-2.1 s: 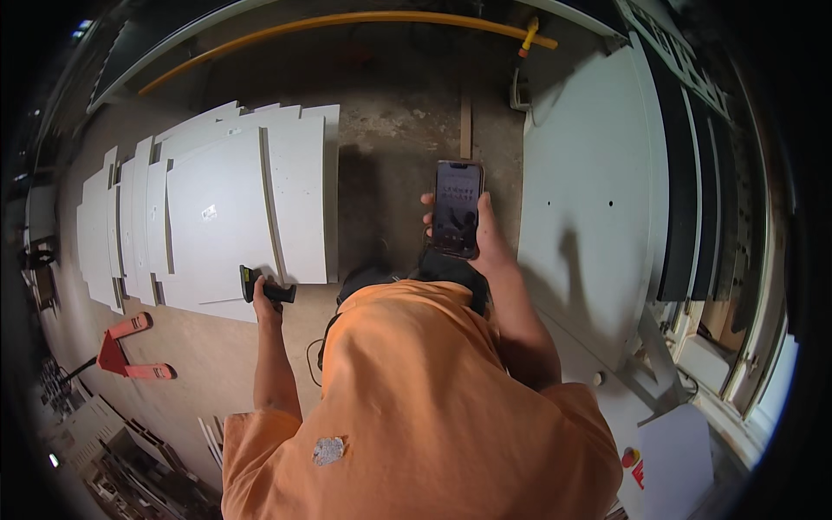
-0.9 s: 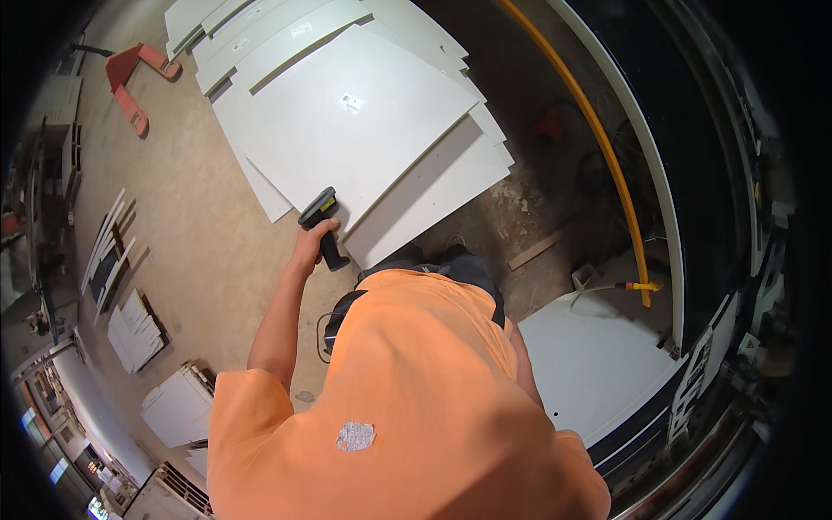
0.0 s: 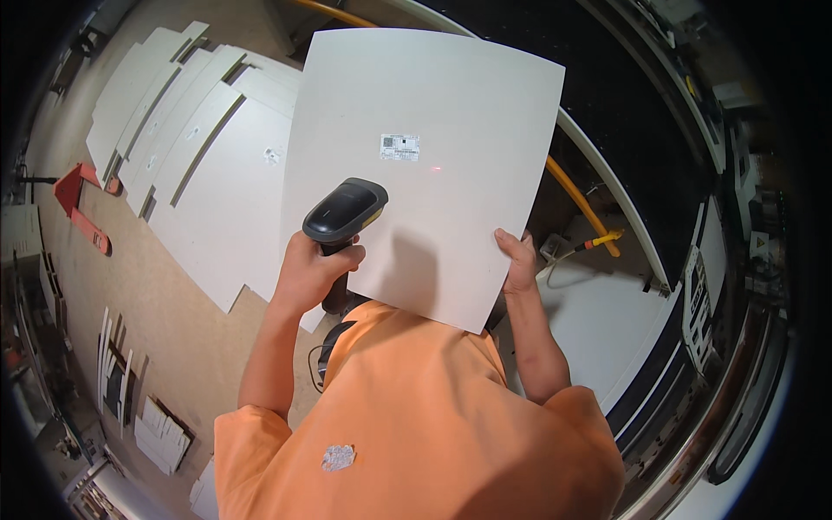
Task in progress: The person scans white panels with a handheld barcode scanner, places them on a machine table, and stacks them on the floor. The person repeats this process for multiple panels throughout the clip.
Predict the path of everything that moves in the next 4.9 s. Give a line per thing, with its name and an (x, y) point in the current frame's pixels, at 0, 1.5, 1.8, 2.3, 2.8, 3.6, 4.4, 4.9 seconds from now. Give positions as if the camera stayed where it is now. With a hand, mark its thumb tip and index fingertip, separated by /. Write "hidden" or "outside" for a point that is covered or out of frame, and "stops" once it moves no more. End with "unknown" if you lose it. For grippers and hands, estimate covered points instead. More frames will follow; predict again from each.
black handheld barcode scanner: (342, 234) (389, 44) (462, 60) (445, 43) (447, 45) (460, 53) (523, 69) (591, 109)
large white panel with label: (419, 173) (482, 35) (497, 12) (487, 5) (493, 4) (506, 4) (565, 11) (642, 71)
large white panel with label: hidden (666, 145) (666, 145) (666, 145) (666, 145) (666, 145) (643, 109) (548, 21)
yellow air blow gun: (606, 239) (606, 239) (581, 251) (665, 256) (645, 199) (640, 233) stops
left hand: (356, 250)/(353, 244) (392, 33)/(398, 45) (467, 50)/(466, 64) (454, 35)/(447, 46) (455, 38)/(450, 48) (466, 47)/(462, 57) (530, 66)/(519, 63) (598, 114)/(594, 113)
right hand: (499, 232)/(487, 214) (579, 149)/(570, 154) (572, 250)/(572, 250) (659, 260)/(651, 258) (650, 209)/(638, 217) (675, 239)/(680, 243) (595, 82)/(605, 82) (642, 139)/(636, 135)

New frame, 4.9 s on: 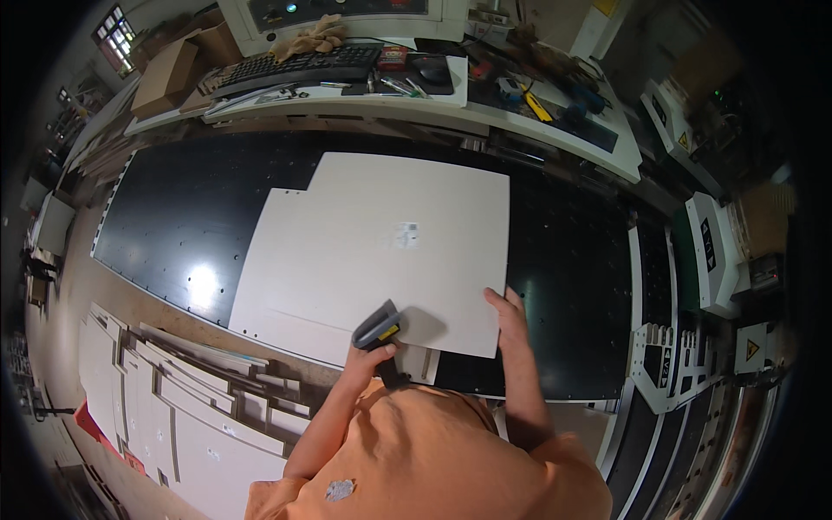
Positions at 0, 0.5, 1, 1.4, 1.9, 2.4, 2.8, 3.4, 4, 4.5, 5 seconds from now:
black handheld barcode scanner: (381, 341) (277, 300) (277, 299) (293, 299) (310, 349) (380, 396) (315, 516) outside outside outside outside
large white panel with label: (403, 250) (553, 241) (612, 234) (626, 240) (621, 251) (638, 286) (638, 286) hidden hidden hidden hidden
large white panel with label: (276, 273) (308, 265) (308, 259) (327, 258) (357, 280) (371, 302) (334, 452) outside outside outside outside
left hand: (389, 345)/(391, 335) (277, 295)/(284, 301) (277, 293)/(282, 299) (293, 291)/(297, 298) (317, 344)/(314, 345) (387, 402)/(384, 389) outside/(317, 502) outside outside outside outside
right hand: (485, 290)/(482, 279) (605, 287)/(612, 279) (538, 254)/(545, 250) (568, 256)/(571, 254) (577, 256)/(576, 252) (521, 279)/(531, 267) (438, 425)/(437, 411) outside outside outside outside

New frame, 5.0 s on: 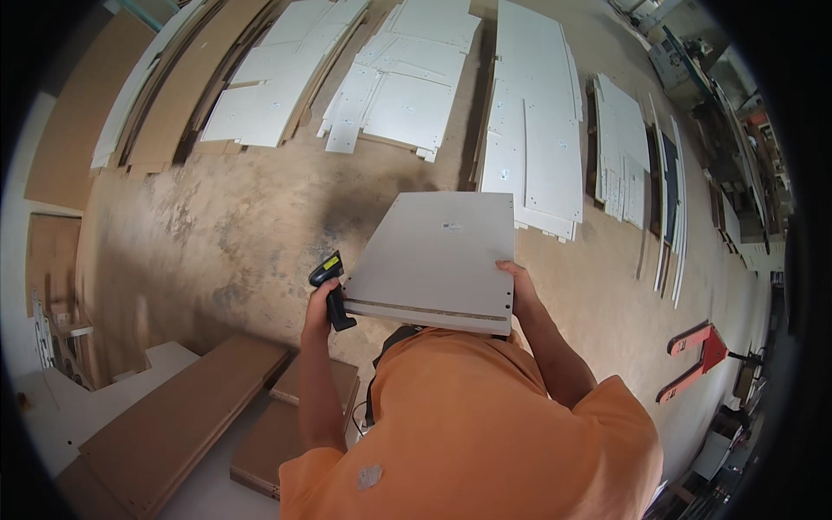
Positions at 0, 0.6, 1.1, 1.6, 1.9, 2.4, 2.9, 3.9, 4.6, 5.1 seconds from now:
black handheld barcode scanner: (330, 285) (285, 296) (279, 245) (273, 237) (278, 251) (445, 307) (532, 438) (561, 499) outside outside
large white panel with label: (437, 257) (395, 146) (391, 115) (391, 115) (391, 115) (391, 115) hidden hidden hidden hidden
left hand: (334, 281)/(338, 285) (286, 286)/(289, 294) (287, 242)/(286, 249) (278, 238)/(272, 245) (284, 256)/(274, 256) (444, 317)/(438, 304) (527, 443)/(530, 429) (558, 505)/(560, 496) outside outside
right hand: (500, 263)/(489, 266) (393, 161)/(395, 166) (348, 170)/(348, 173) (411, 248)/(410, 250) (404, 338)/(405, 339) (423, 436)/(421, 434) (407, 462)/(406, 459) outside outside outside

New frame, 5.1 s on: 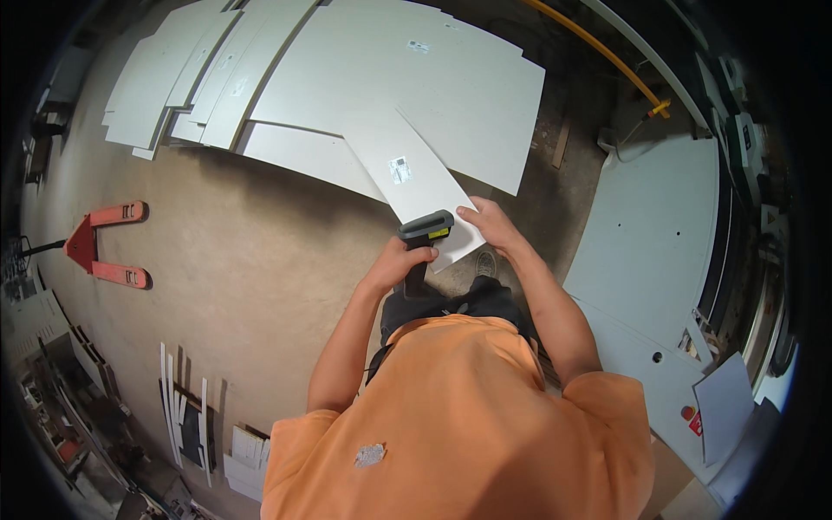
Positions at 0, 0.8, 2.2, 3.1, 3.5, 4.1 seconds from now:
black handheld barcode scanner: (424, 242) (619, 228) (560, 15) outside outside outside
narrow white panel with label: (410, 182) (683, 224) outside outside outside outside
yellow air blow gun: (660, 108) (660, 108) (654, 111) (700, 100) (668, 34) (650, 22)
left hand: (434, 252)/(432, 246) (616, 247)/(611, 228) (566, 11)/(558, 14) outside outside outside
right hand: (461, 211)/(455, 208) (652, 255)/(645, 244) (630, 116)/(637, 126) (689, 120)/(679, 118) (657, 59)/(644, 59) (649, 47)/(637, 56)

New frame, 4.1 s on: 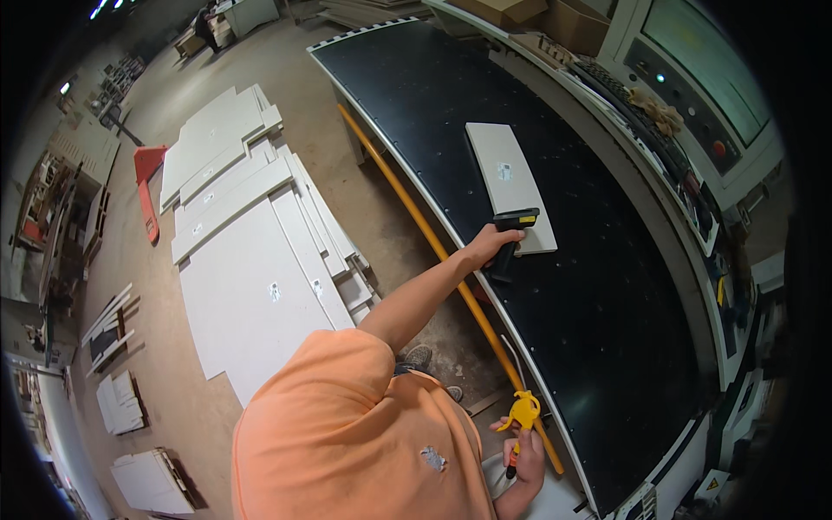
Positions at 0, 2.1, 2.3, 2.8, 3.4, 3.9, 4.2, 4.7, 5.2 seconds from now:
black handheld barcode scanner: (511, 234) (494, 219) (494, 219) (496, 216) (496, 220) (485, 226) (487, 228) (586, 325) (526, 253)
large white panel with label: (685, 478) (685, 478) (685, 478) (685, 478) (685, 478) (685, 478) (666, 370) (623, 338) (568, 260)
narrow white panel with label: (510, 185) (536, 201) (534, 201) (534, 201) (537, 204) (538, 195) (536, 192) (609, 275) (640, 359)
yellow air blow gun: (524, 413) (630, 513) outside (622, 519) (570, 517) (535, 458) stops
left hand: (523, 232)/(520, 241) (505, 216)/(501, 222) (506, 215)/(501, 225) (508, 214)/(504, 221) (508, 217)/(503, 225) (493, 218)/(490, 228) (494, 223)/(491, 224) (593, 322)/(587, 327) (534, 254)/(529, 259)
right hand: (526, 427)/(504, 424) (621, 509)/(610, 498) (633, 519)/(622, 509) (611, 516)/(601, 505) (561, 512)/(556, 501) (618, 485)/(620, 491) (647, 344)/(663, 342) (608, 313)/(609, 308) (652, 410)/(650, 411)

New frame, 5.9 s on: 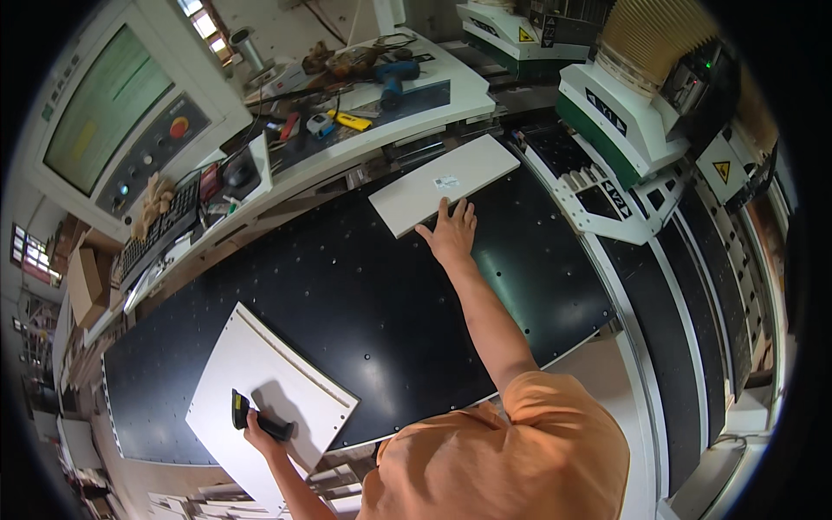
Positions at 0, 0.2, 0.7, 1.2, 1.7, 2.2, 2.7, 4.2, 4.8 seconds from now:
black handheld barcode scanner: (255, 416) (259, 414) (276, 402) (295, 428) (378, 488) outside outside hidden hidden
large white panel with label: (269, 406) (275, 396) (301, 379) (319, 370) (326, 398) outside outside hidden hidden
narrow white panel with label: (445, 183) (453, 165) (480, 150) (484, 150) (468, 163) hidden hidden hidden hidden
left hand: (250, 411)/(260, 415) (255, 408)/(265, 412) (272, 395)/(282, 400) (295, 425)/(298, 426) (384, 490)/(377, 475) outside outside unknown
right hand: (422, 226)/(447, 199) (424, 203)/(450, 181) (461, 179)/(482, 166) (483, 175)/(493, 163) (444, 244)/(446, 219) (446, 467)/(442, 453) outside outside unknown

